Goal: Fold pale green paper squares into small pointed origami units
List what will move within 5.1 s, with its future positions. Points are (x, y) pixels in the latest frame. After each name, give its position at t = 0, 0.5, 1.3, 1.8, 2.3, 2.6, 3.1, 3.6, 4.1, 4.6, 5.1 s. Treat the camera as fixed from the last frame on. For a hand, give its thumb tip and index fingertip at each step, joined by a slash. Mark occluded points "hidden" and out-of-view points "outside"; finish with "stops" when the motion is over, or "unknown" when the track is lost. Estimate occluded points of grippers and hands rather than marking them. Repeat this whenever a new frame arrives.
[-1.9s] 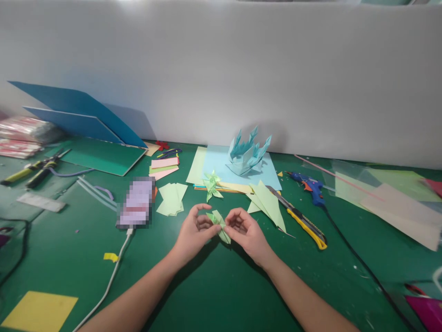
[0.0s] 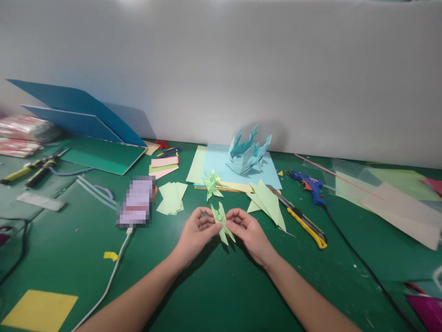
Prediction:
left hand: (225, 224)/(212, 217) (227, 228)/(215, 216) (225, 230)/(214, 218) (221, 231)/(213, 221) (224, 228)/(211, 220) (225, 227)/(210, 215) (224, 224)/(208, 214) (224, 223)/(209, 213) (223, 223)/(210, 214) (229, 232)/(222, 224) (224, 227)/(215, 218)
right hand: (225, 222)/(228, 219) (224, 224)/(228, 221) (221, 227)/(228, 224) (220, 228)/(227, 225) (222, 227)/(228, 224) (223, 228)/(232, 225) (220, 230)/(230, 225) (221, 229)/(230, 224) (221, 231)/(229, 225) (225, 225)/(228, 219) (227, 224)/(228, 227)

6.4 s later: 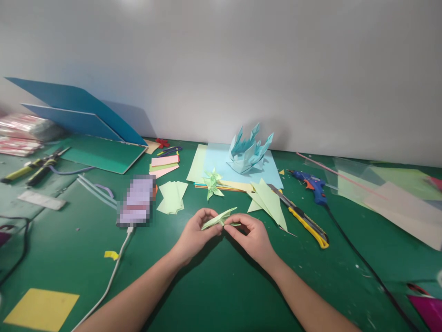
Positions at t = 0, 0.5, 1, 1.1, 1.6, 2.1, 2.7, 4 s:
pale green pointed origami unit: (220, 219) (222, 219) (220, 222) (220, 221) (225, 219) (222, 225) (220, 228) (220, 231)
left hand: (225, 225)/(217, 220) (225, 229)/(219, 219) (224, 227)/(217, 217) (223, 227)/(216, 217) (225, 225)/(222, 220) (223, 228)/(222, 222) (215, 226)/(221, 232) (215, 227)/(218, 235)

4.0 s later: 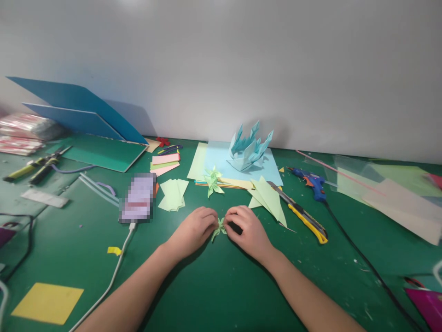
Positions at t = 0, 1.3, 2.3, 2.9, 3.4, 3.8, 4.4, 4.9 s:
pale green pointed origami unit: (220, 227) (221, 227) (221, 227) (217, 194) (216, 178) stops
pale green creased paper square: (271, 200) (271, 200) (271, 200) (271, 200) (273, 201) (274, 201) (227, 219) (221, 223)
left hand: (215, 223)/(218, 231) (216, 226)/(217, 230) (213, 223)/(220, 228) (210, 215)/(212, 210) (207, 215)/(214, 211) (210, 217)/(217, 213) (223, 220)/(222, 209) (213, 207)/(224, 208)
right hand: (227, 223)/(225, 229) (226, 226)/(225, 230) (223, 224)/(223, 230) (223, 193)/(222, 197) (243, 173)/(241, 171) (260, 204)/(258, 194) (235, 214)/(231, 208) (227, 227)/(225, 213)

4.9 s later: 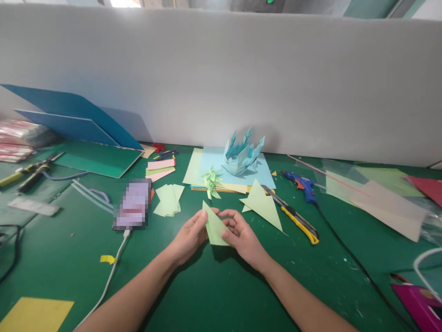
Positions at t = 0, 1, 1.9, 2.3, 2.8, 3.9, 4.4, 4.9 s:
pale green creased paper square: (215, 227) (226, 226) (214, 225) (218, 230) (222, 222) (224, 225) stops
left hand: (208, 211)/(219, 212) (216, 219)/(215, 218) (213, 223)/(210, 209) (218, 227)/(217, 213) (220, 229)/(221, 225) (221, 232)/(221, 223) (221, 226)/(219, 229) (219, 225)/(222, 234)
right hand: (222, 231)/(221, 217) (235, 216)/(236, 226) (231, 234)/(212, 229) (223, 238)/(214, 228) (227, 224)/(227, 232) (223, 227)/(224, 226) stops

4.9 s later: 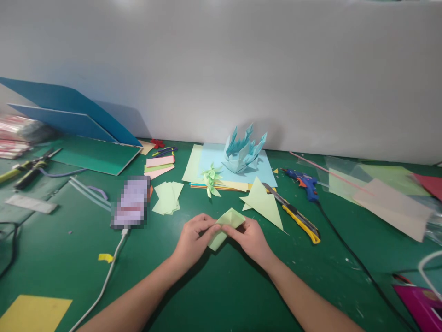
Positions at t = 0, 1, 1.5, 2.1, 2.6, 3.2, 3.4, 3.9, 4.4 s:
pale green creased paper square: (225, 228) (222, 231) (220, 227) (221, 225) (219, 224) (209, 226) (206, 223) (215, 228) (210, 234)
left hand: (218, 225)/(222, 233) (217, 226)/(219, 217) (213, 223)/(223, 225) (216, 238)/(224, 223) (222, 233)/(224, 216) (216, 224)/(216, 209) (212, 220)/(211, 205) (217, 238)/(211, 218) (210, 237)/(206, 218)
right hand: (222, 225)/(222, 226) (228, 216)/(236, 229) (223, 223)/(231, 233) (239, 207)/(239, 218) (226, 221)/(232, 237) (214, 240)/(221, 253) (209, 254)/(217, 267) (222, 228)/(218, 209) (222, 228)/(219, 227)

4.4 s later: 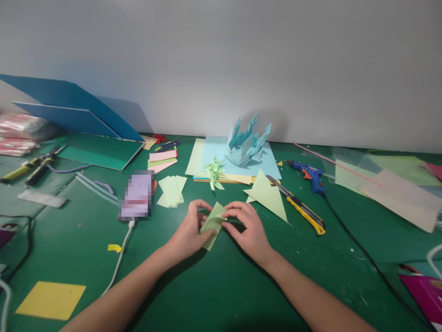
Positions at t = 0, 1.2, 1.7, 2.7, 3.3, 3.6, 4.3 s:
left hand: (213, 228)/(209, 210) (212, 240)/(211, 237) (206, 239)/(207, 235) (206, 225)/(208, 226) (208, 231)/(202, 239) (207, 225)/(205, 232) (207, 224)/(205, 230)
right hand: (225, 219)/(222, 218) (228, 234)/(226, 240) (225, 246)/(229, 237) (231, 228)/(225, 229) (228, 233)/(227, 238) (227, 230)/(225, 234) (227, 231)/(223, 233)

